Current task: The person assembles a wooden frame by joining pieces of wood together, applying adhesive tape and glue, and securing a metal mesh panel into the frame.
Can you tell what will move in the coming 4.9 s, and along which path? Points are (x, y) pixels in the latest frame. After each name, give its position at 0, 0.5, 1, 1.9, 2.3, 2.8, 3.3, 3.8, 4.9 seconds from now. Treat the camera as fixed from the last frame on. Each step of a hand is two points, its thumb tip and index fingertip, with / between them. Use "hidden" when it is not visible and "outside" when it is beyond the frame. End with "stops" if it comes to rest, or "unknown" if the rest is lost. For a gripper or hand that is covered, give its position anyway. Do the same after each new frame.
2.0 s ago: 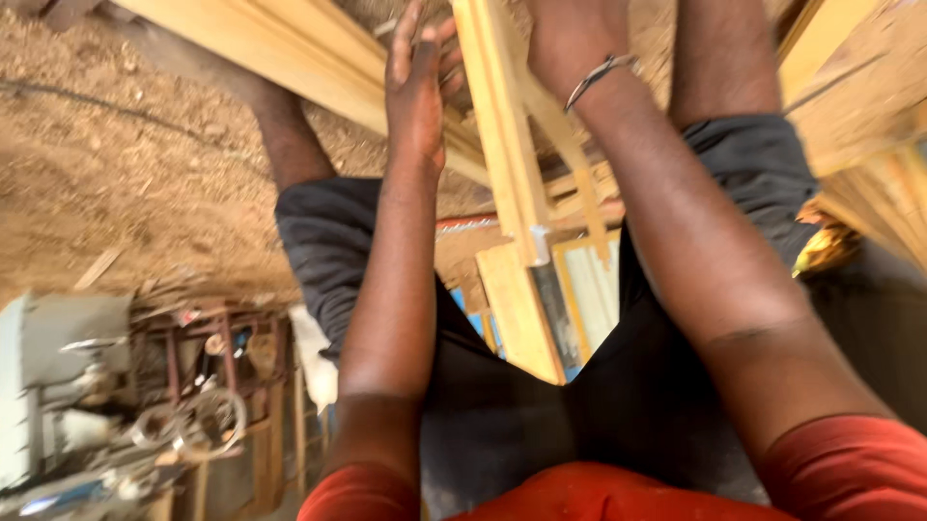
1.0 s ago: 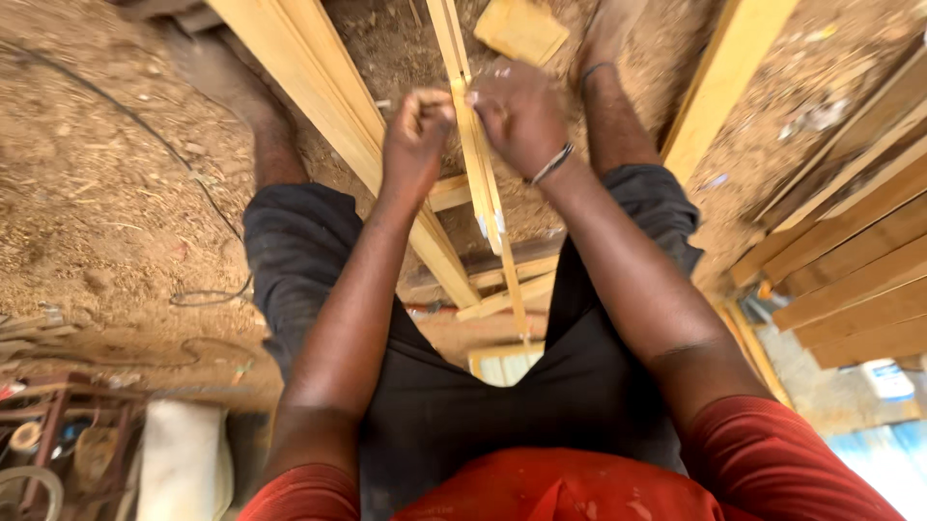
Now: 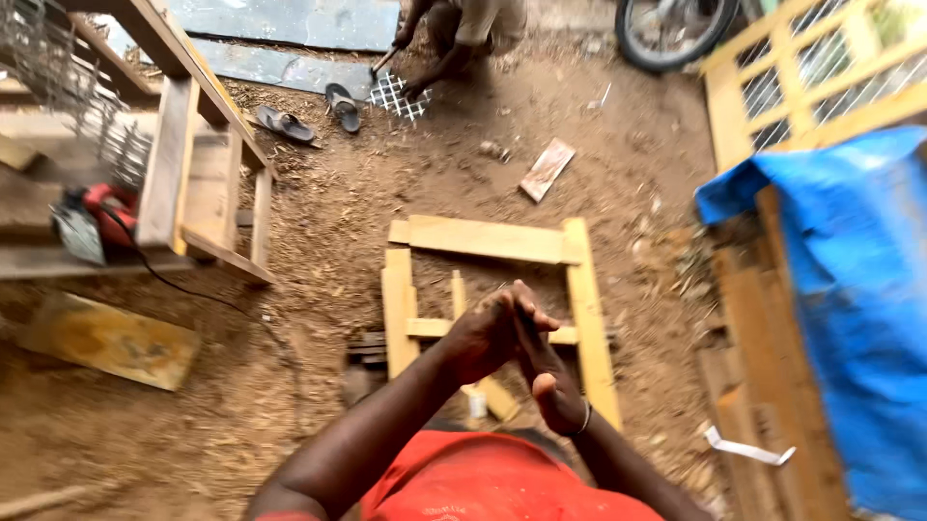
left hand: (500, 295)/(528, 311) (532, 366)/(559, 354) (477, 354)/(484, 342) (564, 410)/(566, 354) (571, 431)/(579, 371) (586, 447)/(577, 367) (585, 423)/(562, 345) (605, 468)/(594, 374) (630, 508)/(641, 417)
right hand: (549, 384)/(511, 306) (535, 443)/(532, 356) (483, 454)/(485, 356) (575, 371)/(543, 306) (624, 342)/(571, 287) (605, 358)/(537, 303) (573, 380)/(531, 323) (593, 324)/(556, 349) (640, 372)/(603, 393)

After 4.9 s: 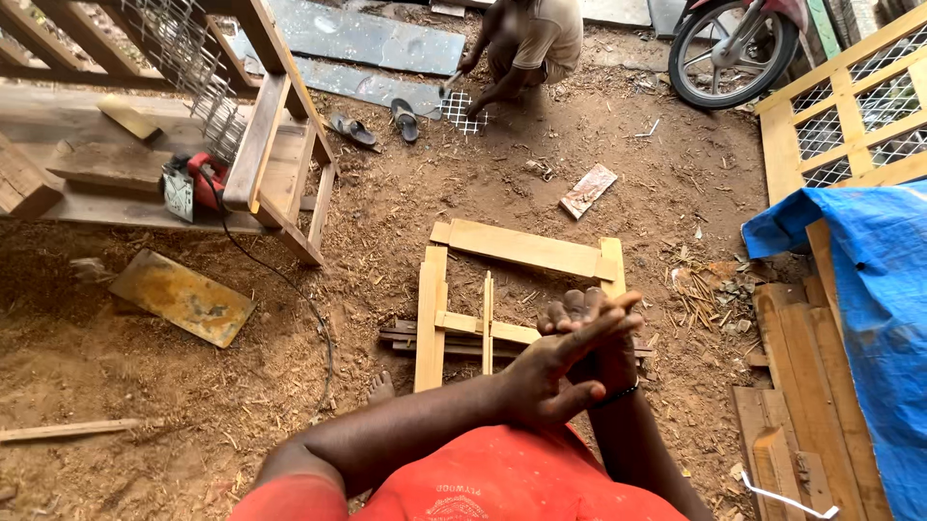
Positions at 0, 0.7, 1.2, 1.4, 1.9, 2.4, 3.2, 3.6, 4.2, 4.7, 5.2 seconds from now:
left hand: (598, 390)/(614, 308) (567, 321)/(556, 255) (536, 309)/(538, 283) (535, 301)/(534, 278) (547, 327)/(564, 312) (518, 331)/(527, 309) (521, 315)/(508, 296) (518, 311)/(524, 296) (503, 277)/(512, 274) (507, 277)/(504, 279) (523, 295)/(520, 304)
right hand: (629, 303)/(593, 316) (586, 338)/(564, 262) (519, 339)/(519, 279) (520, 333)/(522, 273) (511, 354)/(525, 277) (503, 354)/(495, 290) (505, 346)/(499, 282) (501, 347)/(501, 284) (509, 333)/(504, 279) (509, 336)/(510, 278) (510, 341)/(528, 278)

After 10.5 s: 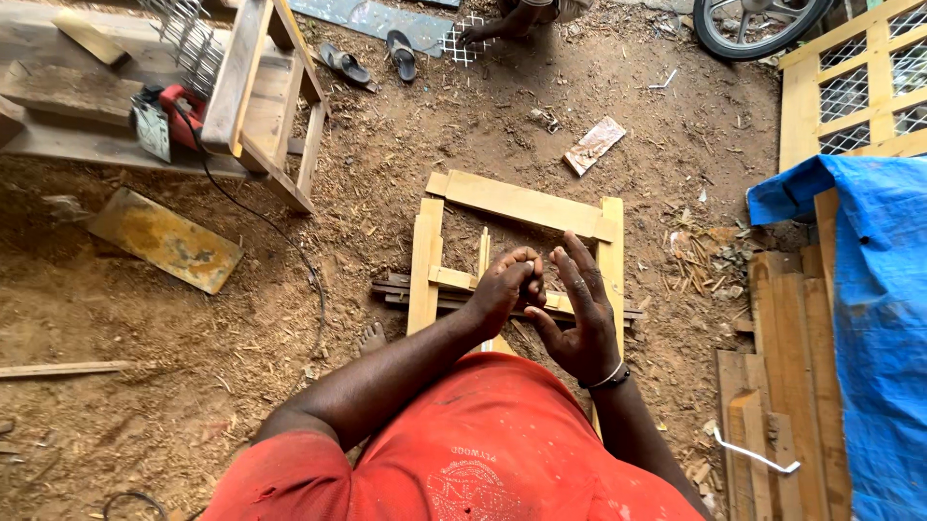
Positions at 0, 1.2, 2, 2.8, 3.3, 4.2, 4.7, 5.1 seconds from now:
narrow grooved wooden cross piece: (484, 260) (484, 260) (484, 260) (484, 260) (484, 260) (484, 260) (487, 366) (487, 362)
left hand: (533, 266)/(536, 273) (533, 269)/(538, 273) (528, 268)/(533, 271) (527, 277)/(532, 274) (472, 292)/(472, 292) (430, 328)/(429, 324) (436, 319)/(435, 315) (463, 360)/(459, 357)
right hand: (525, 312)/(557, 250) (522, 315)/(555, 254) (517, 320)/(549, 256) (519, 320)/(551, 260) (554, 295)/(564, 269) unknown

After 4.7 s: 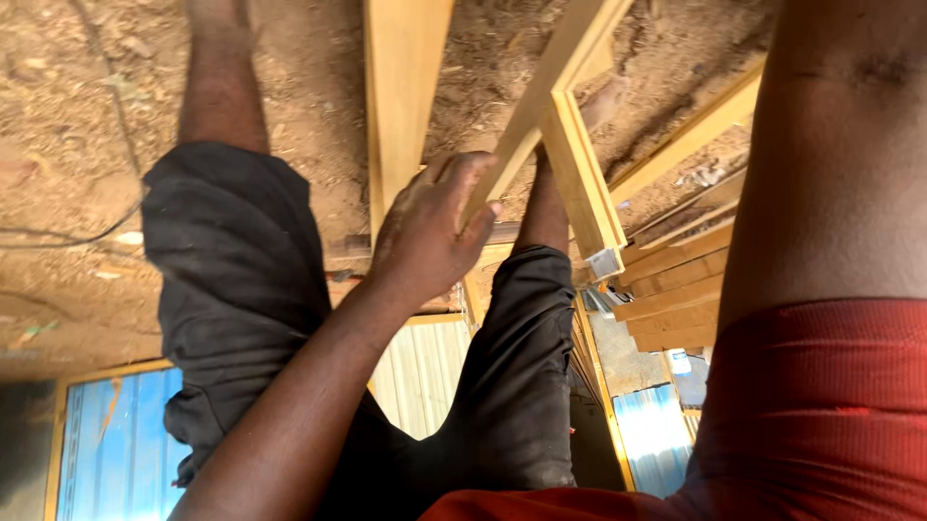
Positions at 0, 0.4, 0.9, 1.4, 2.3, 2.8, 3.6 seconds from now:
silver metal mesh panel: hidden hidden (732, 179) (761, 204) (762, 251) (707, 221) (696, 227)
narrow grooved wooden cross piece: (553, 116) (560, 135) (587, 188) (587, 174) (587, 190) (574, 160) (570, 167)
left hand: (493, 208)/(485, 158) (526, 213)/(514, 178) (612, 205)/(595, 142) (614, 215)/(585, 125) (555, 139)/(532, 108) (574, 186)/(547, 150) (576, 188)/(540, 160)

